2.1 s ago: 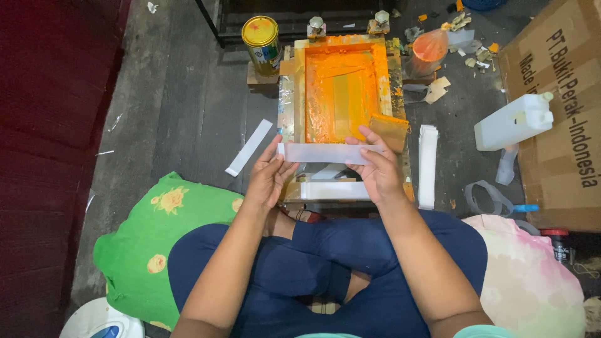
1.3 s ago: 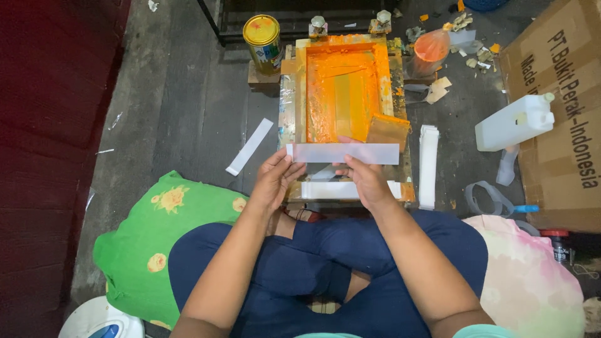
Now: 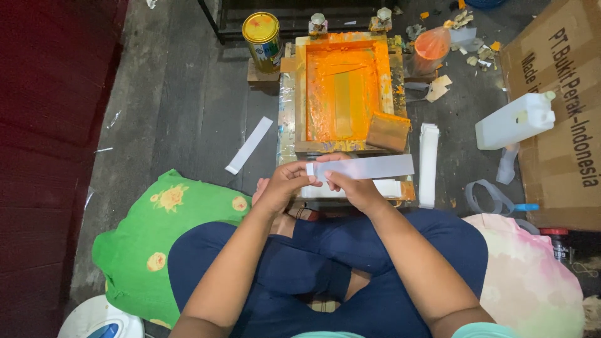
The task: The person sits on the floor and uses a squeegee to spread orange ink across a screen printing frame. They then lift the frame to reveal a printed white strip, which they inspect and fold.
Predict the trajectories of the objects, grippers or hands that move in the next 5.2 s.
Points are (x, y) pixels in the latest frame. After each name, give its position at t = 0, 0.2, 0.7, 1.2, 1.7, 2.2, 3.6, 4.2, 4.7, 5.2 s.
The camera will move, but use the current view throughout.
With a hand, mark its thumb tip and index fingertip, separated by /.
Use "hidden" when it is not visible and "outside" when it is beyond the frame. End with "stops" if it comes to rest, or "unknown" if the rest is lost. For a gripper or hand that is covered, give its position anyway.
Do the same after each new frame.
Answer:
translucent white strip: (360, 168) (359, 169) (349, 168) (337, 167) (327, 164) (319, 159) (293, 169) (302, 165) (324, 155) (346, 145)
left hand: (318, 178)/(320, 165) (313, 176)/(317, 163) (298, 170)/(304, 160) (288, 166)/(292, 155) (277, 164)/(281, 154) (270, 160)/(272, 151) (315, 168)/(324, 153) (299, 156)/(314, 149) (284, 148)/(297, 142) (312, 170)/(313, 159)
right hand: (327, 173)/(320, 160) (327, 171)/(320, 159) (329, 169)/(323, 155) (330, 168)/(323, 154) (333, 166)/(326, 152) (337, 162)/(333, 149) (334, 172)/(333, 170) (341, 168)/(343, 169) (363, 153)/(362, 153) (377, 124)/(377, 125)

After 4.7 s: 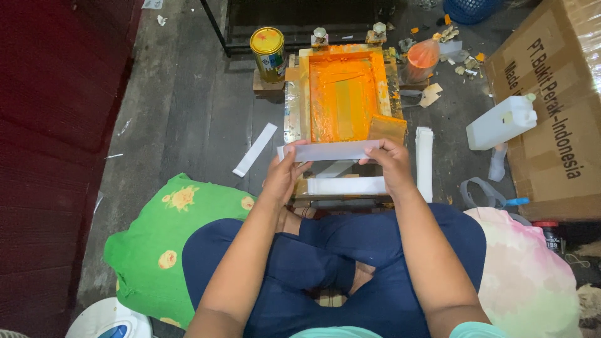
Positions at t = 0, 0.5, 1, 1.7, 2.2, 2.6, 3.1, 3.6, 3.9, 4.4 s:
translucent white strip: (331, 151) (350, 142) (340, 144) (338, 171) (348, 183) (348, 148) (352, 136) (349, 132) (348, 132) (352, 144)
wooden squeegee: (387, 130) (387, 130) (383, 131) (378, 134) (402, 93) (405, 79) (406, 78) (405, 79) (405, 79) (389, 119)
wooden screen printing frame with orange ink: (345, 99) (345, 99) (345, 99) (346, 98) (350, 80) (350, 72) (352, 72) (351, 73) (351, 73) (350, 88)
left hand: (294, 146)/(305, 140) (319, 167)/(319, 157) (334, 179)/(334, 169) (335, 194)/(336, 181) (346, 205)/(347, 195) (346, 168)/(340, 160) (369, 182)/(358, 162) (365, 172)/(351, 155) (364, 170)/(349, 154) (330, 165)/(322, 134)
right hand: (366, 148)/(365, 149) (378, 121)/(378, 122) (347, 102)/(345, 102) (366, 153)/(365, 124) (370, 119)/(383, 103) (374, 105)/(388, 88) (374, 106)/(387, 90) (373, 107)/(387, 90) (373, 108)/(387, 90) (371, 138)/(375, 111)

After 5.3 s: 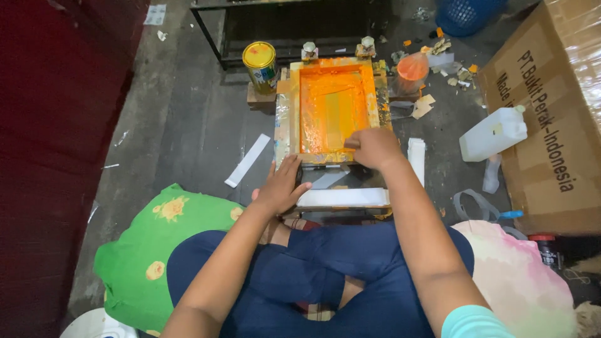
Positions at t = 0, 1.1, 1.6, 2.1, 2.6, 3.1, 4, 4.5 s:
wooden squeegee: (362, 143) (337, 140) (336, 159) (338, 121) (332, 116) (336, 149) (335, 108) (335, 134)
left hand: (313, 182)/(300, 160) (311, 154)/(297, 136) (308, 173)/(295, 156) (312, 170)/(299, 136) (309, 168)/(299, 130) (316, 167)/(299, 146) (311, 134)/(297, 118) (310, 153)/(296, 135)
right hand: (359, 153)/(353, 141) (335, 153)/(330, 135) (337, 168)/(329, 153) (339, 132)/(330, 122) (333, 130)/(326, 108) (336, 157)/(329, 144) (339, 118)/(330, 112) (339, 147)/(329, 130)

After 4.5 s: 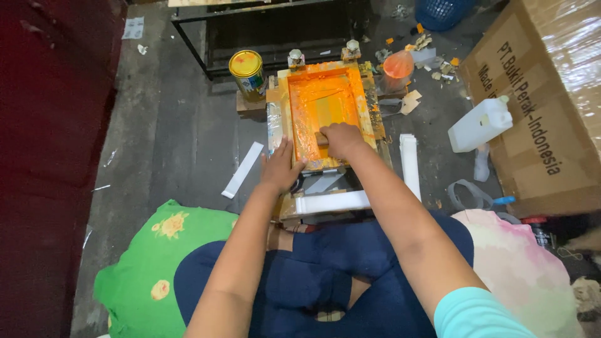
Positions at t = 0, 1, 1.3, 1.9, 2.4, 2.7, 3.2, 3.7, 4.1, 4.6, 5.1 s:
wooden squeegee: (330, 138) (325, 107) (326, 114) (333, 154) (331, 130) (325, 115) (330, 142) (334, 158) (332, 132) (325, 120) (333, 158)
left hand: (308, 159)/(291, 142) (304, 133)/(289, 120) (304, 127)/(287, 114) (306, 178)/(290, 159) (307, 155)/(293, 141) (307, 130)/(294, 117) (310, 157)/(295, 139) (313, 179)/(296, 159) (311, 150)/(296, 133) (313, 143)/(295, 122) (318, 182)/(296, 161)
right hand: (335, 150)/(323, 134) (329, 114)/(323, 111) (329, 124)/(323, 112) (334, 164)/(326, 152) (334, 136)/(325, 128) (329, 123)/(320, 111) (335, 156)/(325, 136) (334, 166)/(327, 151) (335, 137)/(327, 133) (330, 134)/(320, 112) (338, 170)/(326, 150)

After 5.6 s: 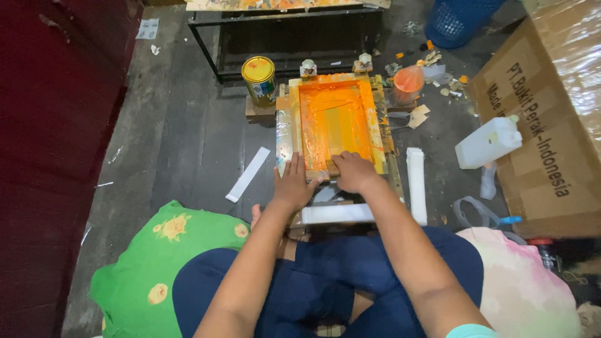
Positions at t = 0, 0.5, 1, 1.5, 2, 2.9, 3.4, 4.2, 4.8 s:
wooden squeegee: (340, 167) (334, 127) (342, 165) (373, 174) (375, 161) stops
left hand: (323, 176)/(302, 156) (320, 139)/(301, 125) (315, 175)/(301, 154) (308, 192)/(299, 175) (308, 191)/(298, 175) (301, 189)/(294, 176) (300, 193)/(293, 177) (308, 192)/(295, 175) (308, 190)/(295, 174)
right hand: (342, 180)/(334, 158) (337, 137)/(331, 125) (344, 175)/(337, 162) (381, 185)/(365, 165) (366, 178)/(366, 152) (358, 183)/(363, 148) (360, 183)/(364, 150) (357, 181)/(351, 155) (356, 183)/(368, 145)

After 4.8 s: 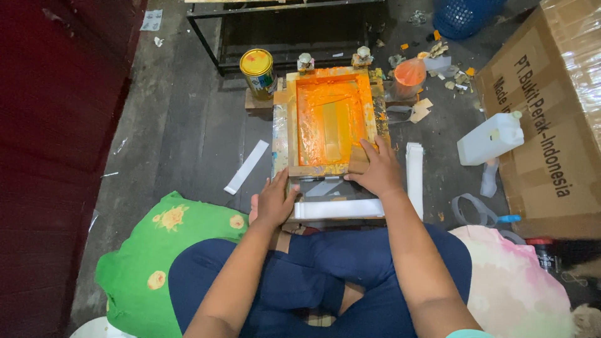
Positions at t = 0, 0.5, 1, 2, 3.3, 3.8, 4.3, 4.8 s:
translucent white strip: hidden hidden hidden (333, 168) (325, 170) (307, 186) (313, 179) (307, 172)
wooden squeegee: (364, 159) (364, 155) (363, 154) (371, 140) (374, 130) (372, 137) (369, 150) (364, 150)
wooden screen printing frame with orange ink: (332, 122) (332, 118) (332, 118) (334, 110) (336, 106) (336, 110) (332, 115) (327, 115)
left hand: (298, 185)/(287, 168) (299, 182)/(287, 165) (300, 177)/(287, 164) (294, 181)/(287, 167) (323, 192)/(327, 189) (283, 192)/(282, 177) (270, 185)/(266, 180) (267, 177)/(262, 173)
right hand: (348, 179)/(361, 141) (346, 173)/(361, 137) (344, 174)/(357, 135) (347, 160)/(356, 140) (349, 151)/(363, 132) (349, 158)/(359, 137) (351, 168)/(349, 150) (326, 176)/(331, 151)

